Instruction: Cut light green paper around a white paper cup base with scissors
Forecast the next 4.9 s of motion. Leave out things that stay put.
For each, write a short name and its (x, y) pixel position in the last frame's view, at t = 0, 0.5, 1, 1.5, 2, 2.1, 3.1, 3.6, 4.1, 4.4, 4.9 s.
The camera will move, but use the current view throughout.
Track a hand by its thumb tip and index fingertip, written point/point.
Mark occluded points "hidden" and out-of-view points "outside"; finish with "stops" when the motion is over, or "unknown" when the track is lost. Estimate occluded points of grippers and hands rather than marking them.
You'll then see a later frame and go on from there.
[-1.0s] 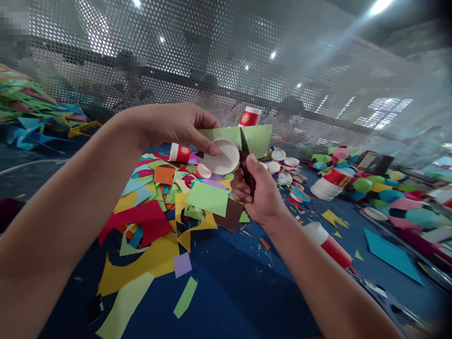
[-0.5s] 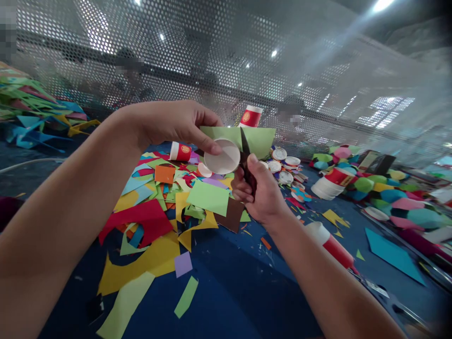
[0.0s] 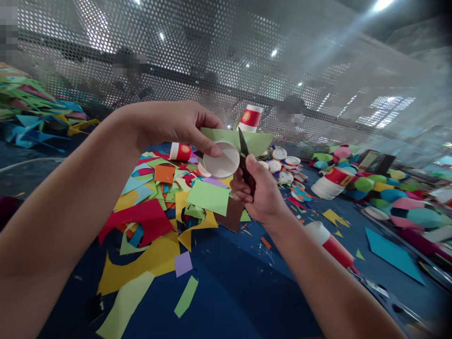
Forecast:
left hand: (226, 158)/(218, 153) (224, 157)/(218, 154) (224, 157)/(221, 155) (227, 159)/(220, 157) (226, 158)/(219, 153) (226, 158)/(220, 153) (219, 158)/(221, 148) (222, 151)/(220, 146) (224, 152)/(217, 151) stops

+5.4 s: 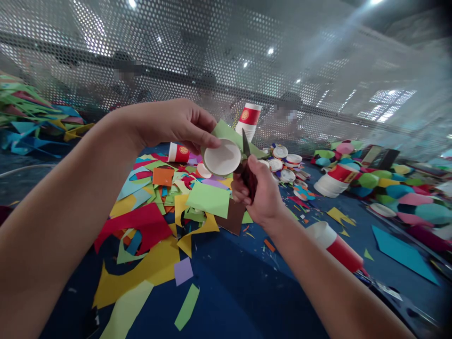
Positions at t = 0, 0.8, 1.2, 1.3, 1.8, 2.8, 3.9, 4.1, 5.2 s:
white cup base with light green paper: (226, 153) (227, 151) (231, 153) (229, 154) (224, 158) (218, 163) stops
scissors: (246, 162) (247, 162) (250, 162) (247, 162) (239, 164) (233, 169) stops
left hand: (224, 146)/(213, 149) (225, 151)/(214, 150) (173, 99)/(168, 101) (157, 110)/(151, 107) (139, 130)/(131, 124) (144, 134)/(128, 124) unknown
right hand: (247, 148)/(238, 179) (248, 148)/(240, 178) (250, 147)/(244, 175) (245, 150)/(241, 176) (235, 155)/(235, 178) (229, 163)/(229, 183) stops

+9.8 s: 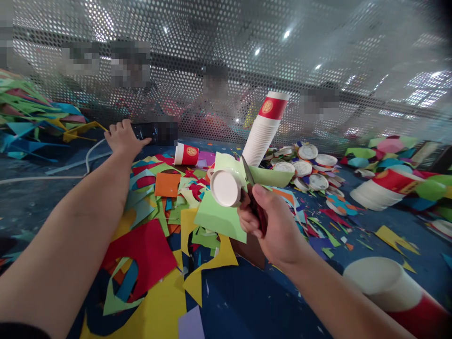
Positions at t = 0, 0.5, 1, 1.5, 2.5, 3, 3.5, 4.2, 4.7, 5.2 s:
white cup base with light green paper: (230, 183) (231, 183) (245, 172) (246, 171) (235, 176) (235, 176) (233, 182) (228, 187) (225, 193) (222, 190)
scissors: (252, 191) (253, 191) (271, 183) (272, 187) (264, 191) (262, 189) (262, 190) (256, 195) (253, 197) (250, 197)
right hand: (249, 185)/(247, 209) (250, 183)/(249, 211) (267, 170)/(257, 199) (272, 169)/(259, 198) (261, 177)/(252, 203) (262, 174)/(251, 203) (260, 178)/(257, 207) (252, 183)/(251, 211) (250, 185)/(249, 214) (248, 189)/(250, 216)

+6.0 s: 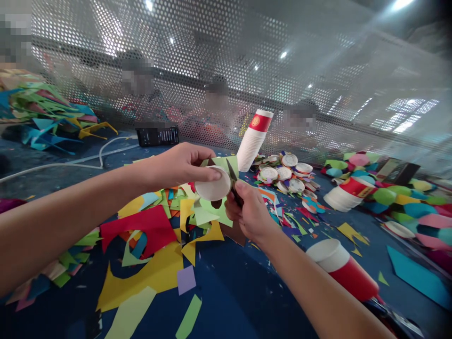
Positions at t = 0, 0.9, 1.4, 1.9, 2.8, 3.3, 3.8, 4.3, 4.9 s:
white cup base with light green paper: (214, 182) (209, 184) (207, 187) (207, 188) (204, 188) (203, 186) stops
scissors: (234, 186) (230, 187) (230, 188) (231, 189) (226, 188) stops
left hand: (222, 178)/(213, 179) (217, 183)/(208, 180) (219, 184)/(203, 182) (219, 184)/(207, 183) (217, 184)/(203, 166) (214, 182)/(208, 157) (216, 181)/(211, 161) (219, 181)/(214, 166) (217, 182)/(209, 165)
right hand: (231, 180)/(234, 201) (227, 183)/(229, 204) (225, 180)/(229, 205) (227, 183)/(229, 206) (221, 183)/(229, 205) (218, 185)/(226, 205) (222, 182)/(222, 204) stops

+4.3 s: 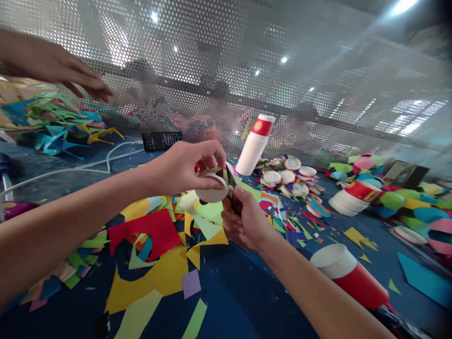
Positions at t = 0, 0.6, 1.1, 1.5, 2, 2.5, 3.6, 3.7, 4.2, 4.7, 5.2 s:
left hand: (224, 185)/(218, 170) (222, 186)/(213, 170) (220, 182)/(215, 171) (218, 184)/(212, 173) (212, 181)/(213, 174) (218, 184)/(213, 174) (219, 186)/(212, 161) (221, 187)/(212, 161) (222, 192)/(218, 182) (220, 196)/(213, 188) (218, 196)/(210, 189)

